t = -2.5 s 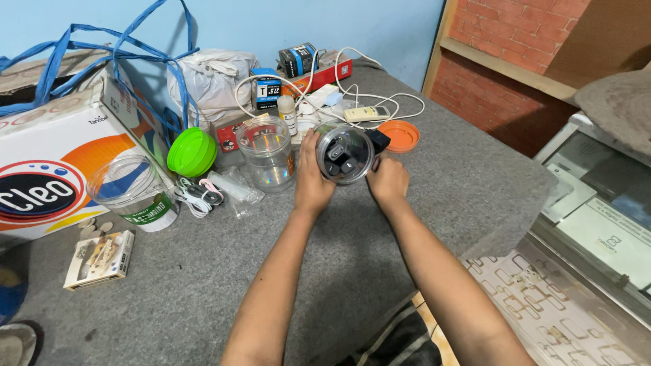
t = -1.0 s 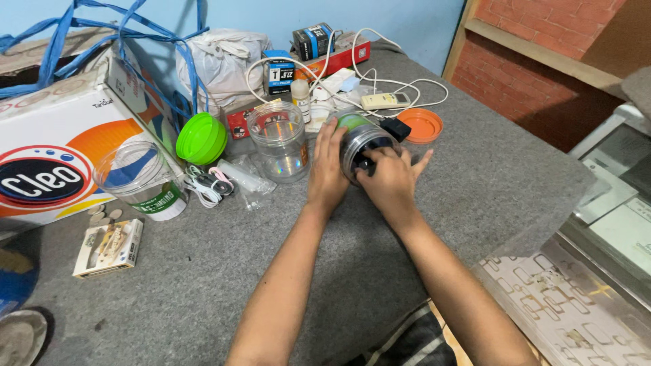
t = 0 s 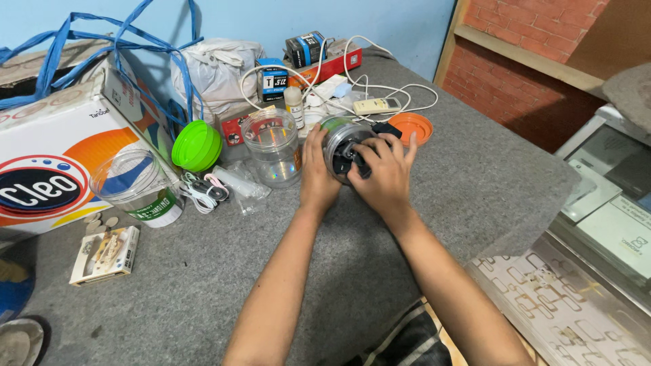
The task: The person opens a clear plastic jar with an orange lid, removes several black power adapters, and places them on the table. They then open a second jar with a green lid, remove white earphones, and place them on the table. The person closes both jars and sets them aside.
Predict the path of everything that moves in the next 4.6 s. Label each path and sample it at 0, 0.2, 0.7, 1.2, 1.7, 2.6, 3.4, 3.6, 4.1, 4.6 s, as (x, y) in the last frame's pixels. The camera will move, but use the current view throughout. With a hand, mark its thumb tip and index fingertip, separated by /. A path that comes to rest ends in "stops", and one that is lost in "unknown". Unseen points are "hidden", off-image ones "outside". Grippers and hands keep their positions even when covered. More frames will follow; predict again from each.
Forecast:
black power adapter: (359, 162) (376, 154) (390, 147) (382, 151) hidden hidden hidden hidden hidden hidden
black power adapter: hidden hidden hidden hidden hidden (347, 154) (377, 148) (401, 132) (404, 141) (394, 167)
left hand: (347, 162)/(323, 128) (347, 163)/(314, 126) (347, 161)/(313, 128) (342, 159)/(309, 128) (341, 163)/(315, 128) (337, 163)/(320, 129) (343, 163)/(308, 128) (342, 164)/(308, 129) (347, 169)/(311, 129) (347, 171)/(314, 133)
right hand: (353, 166)/(356, 149) (373, 157)/(380, 140) (381, 151)/(387, 139) (373, 156)/(378, 140) (368, 159)/(364, 148) (317, 192)/(327, 167) (379, 156)/(388, 143) (399, 139)/(411, 129) (400, 146)/(409, 133) (383, 174)/(396, 153)

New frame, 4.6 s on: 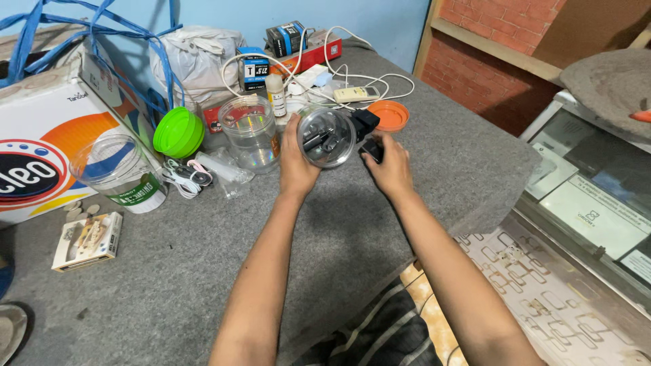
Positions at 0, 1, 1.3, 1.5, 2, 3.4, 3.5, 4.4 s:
black power adapter: hidden hidden hidden hidden (340, 150) (344, 150) (344, 150) (395, 126)
left hand: (328, 152)/(295, 114) (331, 162)/(307, 116) (327, 155)/(309, 116) (320, 152)/(309, 115) (316, 154)/(317, 119) (315, 154)/(318, 119) (319, 153)/(318, 119) (329, 161)/(310, 116)
right hand: (363, 155)/(374, 135) (374, 146)/(384, 133) (333, 176)/(332, 159) (324, 175)/(329, 153) (319, 183)/(332, 161) (331, 170)/(335, 155) (331, 169)/(335, 155) (417, 130)/(409, 125)

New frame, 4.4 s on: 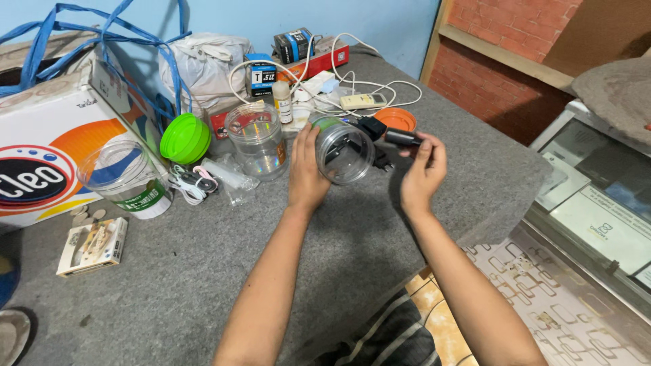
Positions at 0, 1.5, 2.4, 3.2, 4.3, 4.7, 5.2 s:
large clear plastic jar with lime label: (343, 150) (342, 148) (341, 143) (343, 143) (340, 150) (339, 150) (331, 143)
black power adapter: (403, 138) (382, 151) stops
black power adapter: (339, 145) (339, 145) (333, 153) (337, 154) (361, 148) (405, 143) (397, 160)
left hand: (336, 172)/(317, 127) (335, 165)/(316, 127) (324, 166)/(313, 126) (325, 166)/(317, 127) (335, 167)/(314, 126) (336, 164)/(315, 124) (343, 161)/(306, 123)
right hand: (425, 142)/(417, 137) (342, 177)/(339, 167) (326, 167)/(336, 162) (329, 171)/(340, 168) (373, 160)/(371, 139) (408, 152)/(414, 140) (395, 168)/(397, 148)

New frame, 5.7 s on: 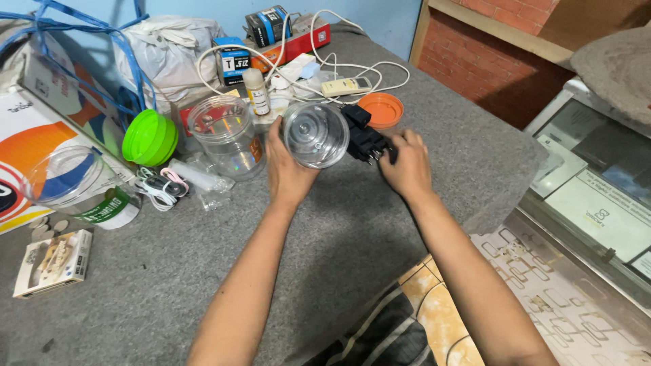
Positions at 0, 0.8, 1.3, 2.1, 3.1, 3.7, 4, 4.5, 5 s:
large clear plastic jar with lime label: (314, 134) (303, 119) (303, 117) (300, 111) stops
clear plastic jar with dark green label: (83, 188) (83, 188) (83, 188) (80, 176) (99, 172) (113, 176) (119, 179) (120, 182) (139, 187)
black power adapter: (388, 148) (374, 139) stops
coiled black cable: (170, 187) (170, 187) (170, 187) (170, 187) (155, 179) (111, 147) (97, 180) (106, 200) (115, 202)
left hand: (322, 154)/(276, 117) (304, 145)/(266, 118) (303, 147)/(270, 123) (97, 194)/(53, 186) (116, 194)/(4, 196) (117, 199)/(34, 184) (122, 200)/(30, 187) (127, 201)/(29, 185) (123, 210)/(56, 181)
right hand: (386, 154)/(384, 133) (297, 144)/(333, 100) (306, 148)/(316, 122) (241, 190)/(238, 174) (165, 201)/(159, 174) (118, 146)/(119, 131) (102, 191)/(104, 172) (118, 204)/(118, 191) (131, 210)/(134, 199)

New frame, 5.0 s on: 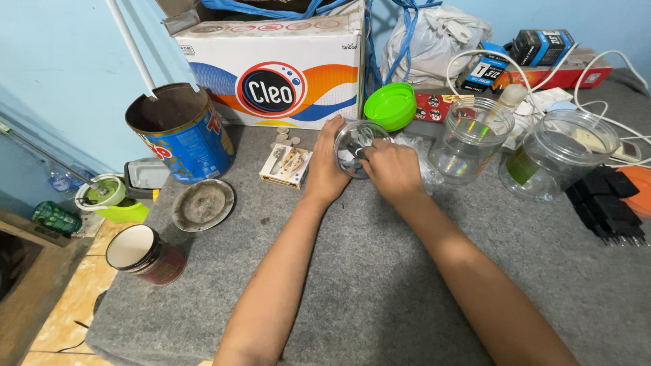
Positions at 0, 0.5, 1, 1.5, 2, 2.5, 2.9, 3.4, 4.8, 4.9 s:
coiled pink cable: (392, 153) (392, 153) (392, 153) (396, 152) (387, 136) (357, 149) stops
coiled white cable: (377, 162) (377, 162) (377, 162) (377, 162) (377, 162) (377, 162) (377, 162) (377, 162) (348, 143) (347, 145)
left hand: (357, 162)/(341, 120) (357, 163)/(333, 117) (357, 162)/(332, 115) (361, 164)/(336, 115) (359, 161)/(334, 114) (359, 158)/(340, 118) (360, 160)/(339, 117) (364, 156)/(327, 115) (356, 156)/(336, 116) (356, 160)/(337, 117)
right hand: (362, 164)/(367, 158) (398, 126)/(403, 122) (398, 175)/(400, 159) (395, 164)/(401, 151) (400, 140)/(405, 134) (367, 163)/(364, 150) (373, 152)/(368, 143) (387, 169)/(397, 161) (354, 155)/(356, 142) (357, 155)/(356, 141)

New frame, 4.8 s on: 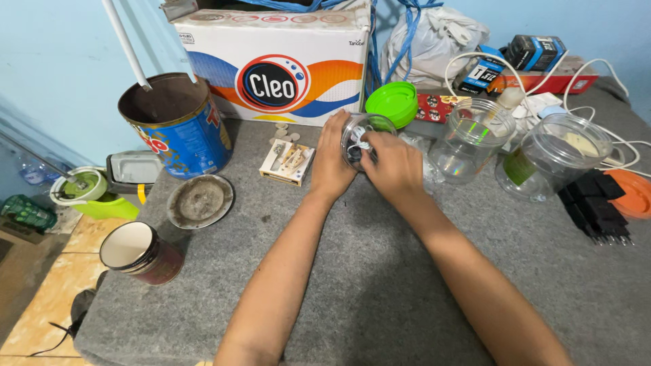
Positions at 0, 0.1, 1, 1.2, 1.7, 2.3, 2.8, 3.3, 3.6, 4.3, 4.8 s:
clear plastic jar with dark green label: (366, 139) (367, 139) (356, 132) (355, 131) (356, 134) (361, 140) (372, 146) (364, 140) (370, 145) (373, 144) (372, 139)
coiled white cable: (360, 139) (357, 141) (376, 139) stops
coiled black cable: hidden hidden hidden hidden (396, 152) (402, 156) (404, 157) (411, 154) (368, 152) (361, 146) (362, 144)
left hand: (362, 153)/(345, 111) (363, 157)/(346, 113) (368, 152)/(333, 111) (368, 152)/(331, 111) (365, 153)/(330, 111) (364, 159)/(338, 113) (364, 160)/(353, 116) (365, 159)/(341, 113) (367, 159)/(351, 116) (365, 160)/(355, 117) (375, 161)/(349, 114)
right hand: (363, 152)/(365, 138) (365, 152)/(363, 138) (378, 181)/(388, 171) (378, 172)/(384, 167) (386, 182)/(390, 175) (400, 173)/(405, 160) (397, 164)/(409, 160) (433, 144)/(434, 142) (380, 158)/(387, 152) (381, 164)/(366, 156) (435, 165)/(437, 150)

